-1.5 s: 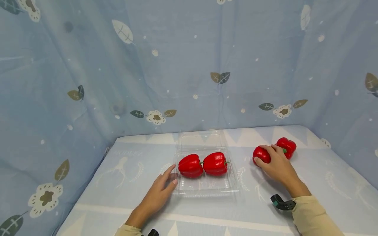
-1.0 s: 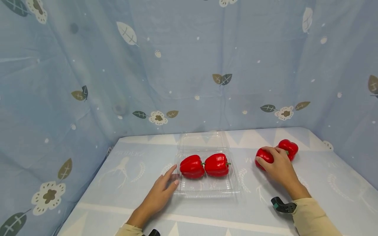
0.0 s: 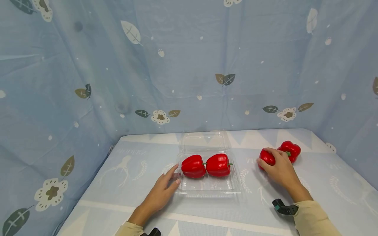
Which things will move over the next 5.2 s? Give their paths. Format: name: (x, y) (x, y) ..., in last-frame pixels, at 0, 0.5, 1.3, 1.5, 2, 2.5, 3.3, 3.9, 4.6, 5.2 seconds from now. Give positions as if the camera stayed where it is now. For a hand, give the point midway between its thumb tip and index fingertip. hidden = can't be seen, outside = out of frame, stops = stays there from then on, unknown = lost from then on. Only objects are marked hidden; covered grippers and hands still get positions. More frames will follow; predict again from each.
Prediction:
red bell pepper: (268, 159) (266, 157) (246, 152) (242, 153) (233, 160) (232, 162) (226, 171) (223, 177) stops
right hand: (261, 156) (262, 155) (248, 147) (246, 148) (237, 156) (235, 159) (228, 168) (224, 174) (223, 177) (222, 180)

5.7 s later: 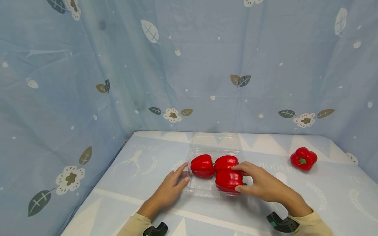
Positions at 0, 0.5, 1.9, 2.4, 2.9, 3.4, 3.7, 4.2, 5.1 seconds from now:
right hand: (231, 179) (231, 180) (231, 181) (241, 166) (271, 152) (298, 147) (309, 148) (308, 149) (300, 155)

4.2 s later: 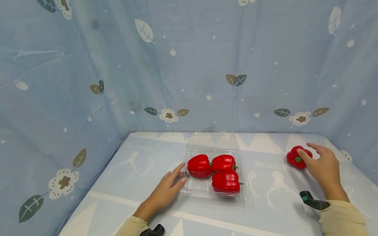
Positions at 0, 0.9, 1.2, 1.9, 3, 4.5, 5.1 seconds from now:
red bell pepper: (298, 157) (298, 156) (299, 157) (298, 155) (279, 152) (253, 150) (232, 153)
right hand: (304, 148) (295, 153) (296, 153) (299, 151) (282, 143) (253, 143) (233, 147)

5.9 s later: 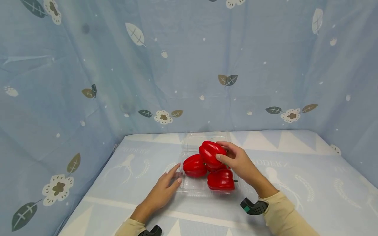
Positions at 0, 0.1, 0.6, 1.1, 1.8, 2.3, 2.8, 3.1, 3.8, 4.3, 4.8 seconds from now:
red bell pepper: (213, 154) (212, 155) (204, 163) (199, 168) (196, 175) (196, 176) (195, 179) stops
right hand: (214, 150) (213, 151) (205, 159) (201, 165) (195, 174) (195, 176) (194, 181) (194, 180) (194, 183) (198, 176) (211, 164)

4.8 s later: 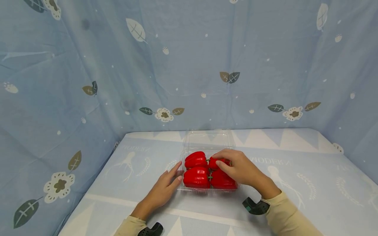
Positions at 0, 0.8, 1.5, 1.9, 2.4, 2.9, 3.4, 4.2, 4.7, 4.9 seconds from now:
clear plastic clamshell container: (210, 167) (210, 167) (210, 167) (210, 165) (210, 163) (210, 160) stops
right hand: (213, 162) (234, 143) (232, 141) (230, 140) (231, 137) (232, 133) (233, 132) (234, 129) (236, 121) (238, 120)

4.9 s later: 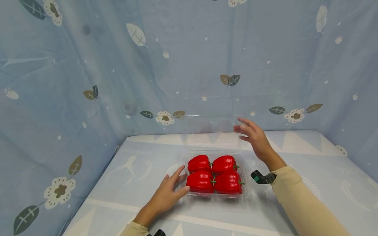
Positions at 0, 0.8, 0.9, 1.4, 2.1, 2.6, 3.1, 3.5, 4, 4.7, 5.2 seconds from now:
clear plastic clamshell container: (213, 164) (213, 167) (213, 168) (213, 172) stops
right hand: (239, 123) (240, 140) (240, 144) (240, 161) (237, 173) (237, 174) (244, 169) (246, 177) (245, 179) (245, 183) (244, 183)

